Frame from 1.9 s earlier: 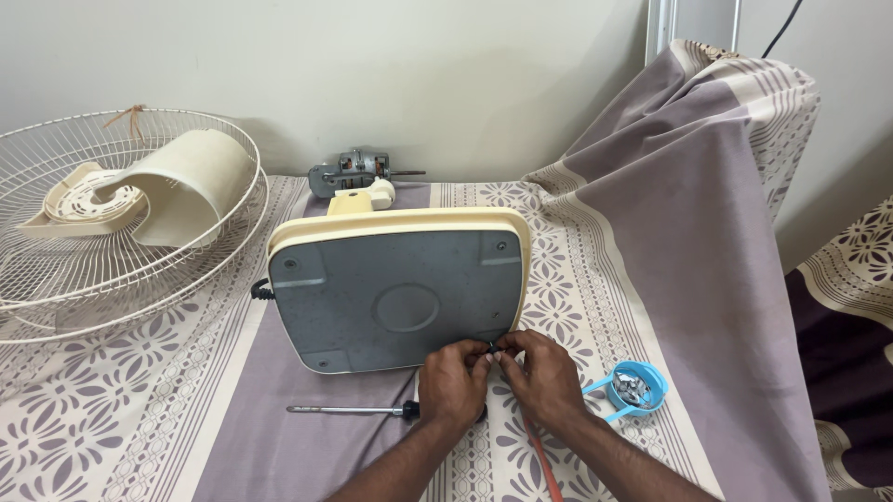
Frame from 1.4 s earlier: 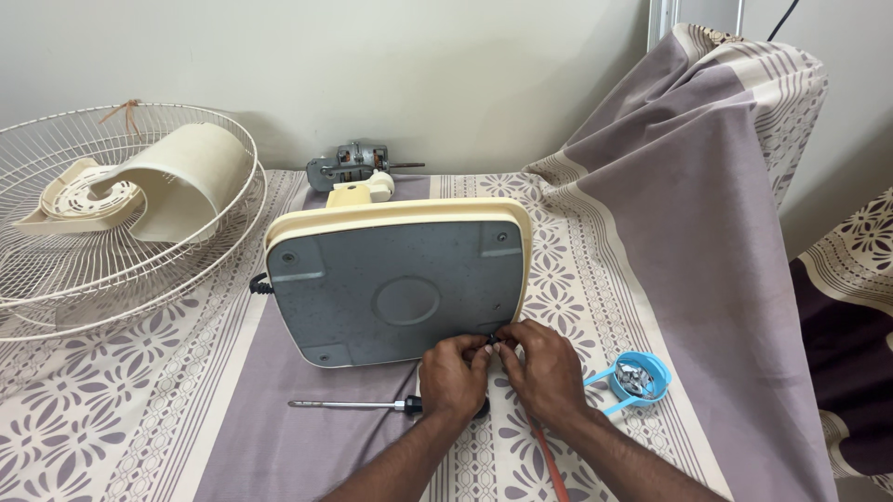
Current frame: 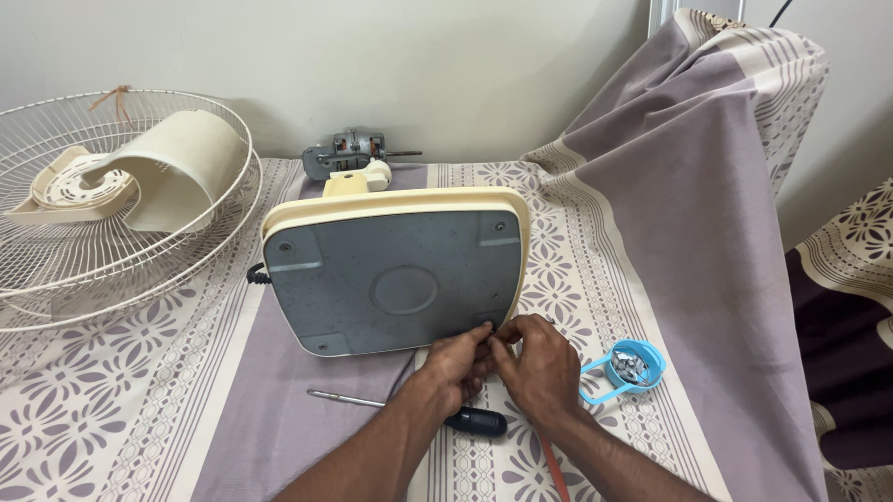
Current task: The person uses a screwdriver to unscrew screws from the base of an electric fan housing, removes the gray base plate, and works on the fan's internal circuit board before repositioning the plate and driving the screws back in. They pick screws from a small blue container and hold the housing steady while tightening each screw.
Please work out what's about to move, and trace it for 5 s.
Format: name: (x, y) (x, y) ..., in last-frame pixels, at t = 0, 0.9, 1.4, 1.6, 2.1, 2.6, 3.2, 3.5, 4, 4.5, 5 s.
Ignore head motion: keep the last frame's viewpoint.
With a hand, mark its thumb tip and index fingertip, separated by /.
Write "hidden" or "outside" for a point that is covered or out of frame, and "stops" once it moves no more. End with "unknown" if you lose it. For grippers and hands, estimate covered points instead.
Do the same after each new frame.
right hand: (495, 343)/(507, 339) (502, 331)/(498, 352) (497, 332)/(503, 346) (496, 335)/(506, 341) (496, 339)/(503, 345) (501, 338)/(492, 358) (497, 341)/(505, 344) (497, 337)/(500, 345) (504, 329)/(502, 349) (497, 340)/(506, 350) (503, 333)/(493, 349)

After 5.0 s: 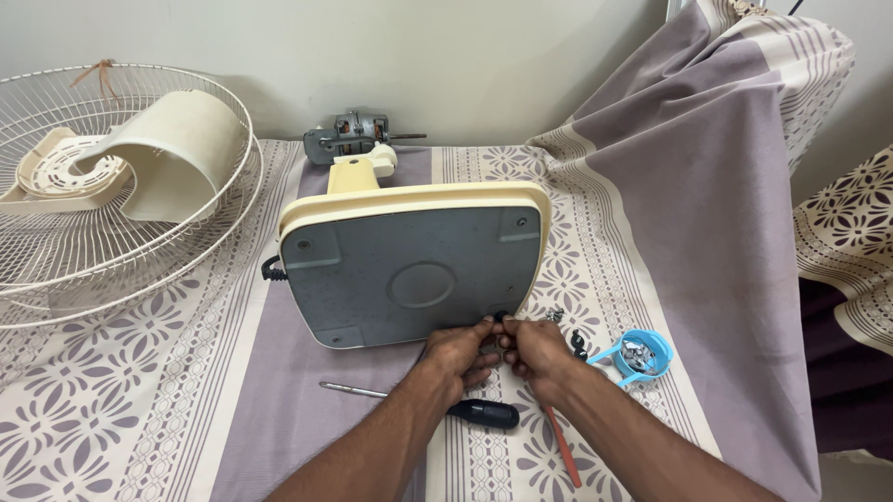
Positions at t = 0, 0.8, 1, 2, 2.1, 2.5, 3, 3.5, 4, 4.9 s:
black-handled screwdriver: (386, 396) (386, 396) (386, 396) (436, 380) (439, 379) (455, 366) (528, 376) (523, 366) (517, 366) (525, 362)
left hand: (490, 319)/(498, 334) (484, 324)/(490, 339) (480, 325)/(485, 336) (412, 372)/(423, 377) (408, 367)/(424, 375) (436, 356)/(442, 356) (512, 353)/(512, 354) (518, 355)/(505, 339) (513, 356)/(503, 341) (513, 345)/(512, 332)
right hand: (506, 319)/(496, 334) (509, 324)/(505, 334) (512, 322)/(493, 328) (466, 406)/(465, 378) (466, 402)/(463, 377) (485, 395)/(481, 377) (547, 415)/(555, 398) (545, 436)/(554, 402) (536, 428)/(546, 401) (549, 422)/(570, 426)

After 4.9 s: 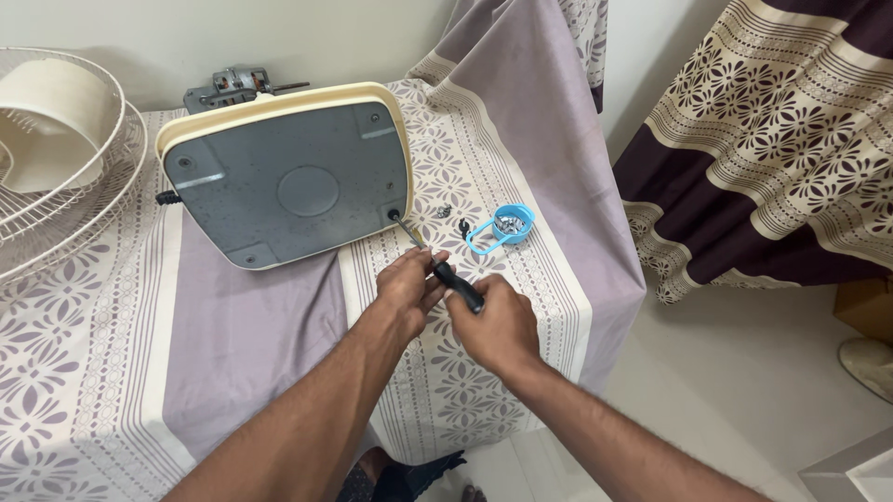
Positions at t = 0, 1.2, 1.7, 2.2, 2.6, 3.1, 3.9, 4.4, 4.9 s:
right hand: (452, 295)/(473, 297) (454, 272)/(446, 303) (483, 271)/(447, 310) (448, 298)/(472, 281) (458, 299)/(438, 311) (443, 297)/(477, 264) (462, 284)/(438, 305) (444, 304)/(482, 266) (447, 288)/(466, 305)

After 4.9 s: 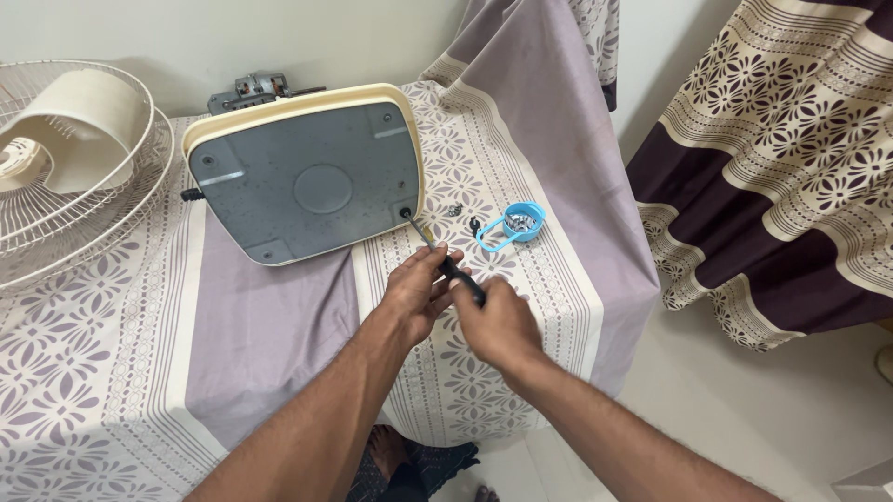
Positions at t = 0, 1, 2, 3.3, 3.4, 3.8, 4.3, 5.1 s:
right hand: (458, 286)/(478, 303) (456, 298)/(481, 281) (459, 308)/(478, 281) (458, 304)/(472, 273) (456, 302)/(472, 284) (477, 264)/(456, 295) (490, 263)/(468, 303) (479, 270)/(463, 300)

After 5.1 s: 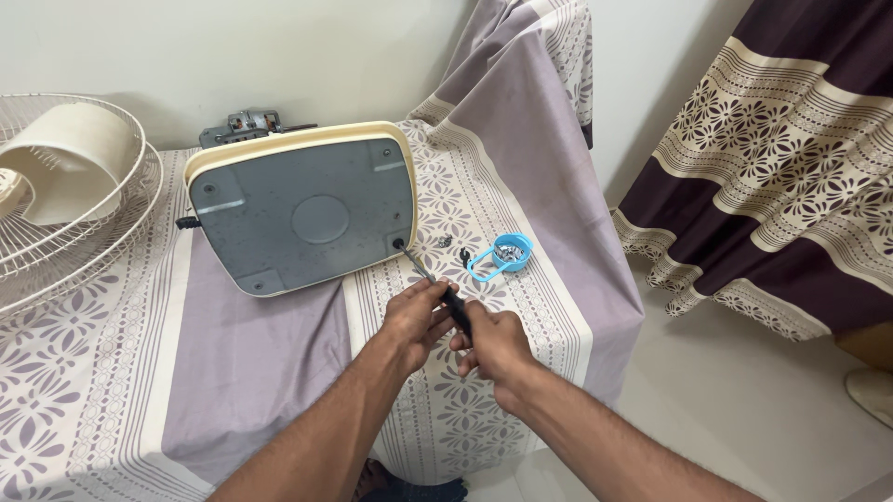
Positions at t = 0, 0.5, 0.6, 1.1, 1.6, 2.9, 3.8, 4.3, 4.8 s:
left hand: (444, 283)/(445, 284) (443, 289)/(436, 284) (444, 289)/(435, 287) (384, 220)/(372, 186) (340, 194)/(315, 134) stops
right hand: (469, 301)/(453, 331) (472, 307)/(454, 337) (451, 304)/(455, 343) (455, 320)/(473, 307) (446, 326)/(463, 314) (460, 306)/(454, 317) (450, 311)/(453, 322) (444, 322)/(460, 315) (448, 315)/(459, 321)

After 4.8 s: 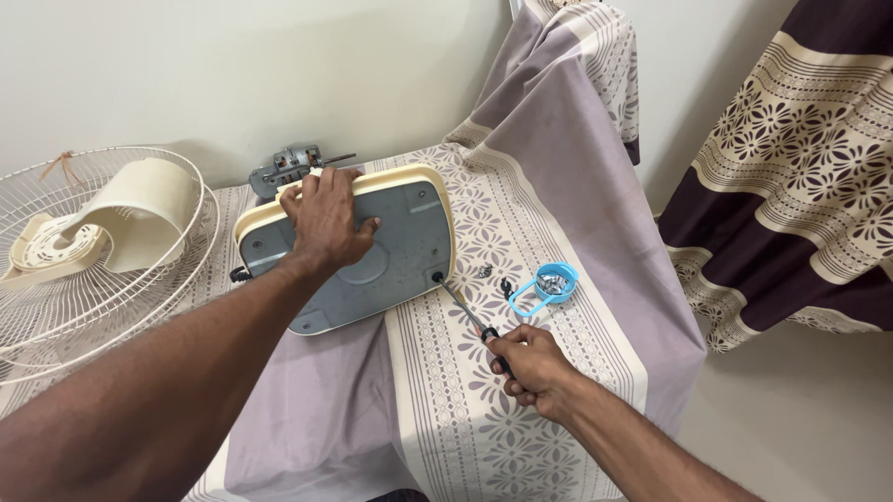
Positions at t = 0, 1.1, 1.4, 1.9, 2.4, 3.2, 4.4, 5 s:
black-handled screwdriver: (484, 330) (498, 322) (486, 315) (438, 318) (410, 332) (401, 349) (392, 345) (392, 345)
left hand: (375, 226)/(354, 173) (438, 288)/(427, 294) (444, 294)/(444, 312) (408, 308)/(418, 319) (385, 337)/(394, 351) (392, 369)/(401, 384) (501, 311)/(498, 305) (507, 311)/(506, 301)
right hand: (491, 344)/(502, 350) (505, 331)/(512, 328) (499, 327)/(500, 314) (486, 332)/(488, 307) (467, 336)/(464, 312) (463, 355)/(454, 332) (542, 306)/(555, 291) (540, 306)/(541, 297)

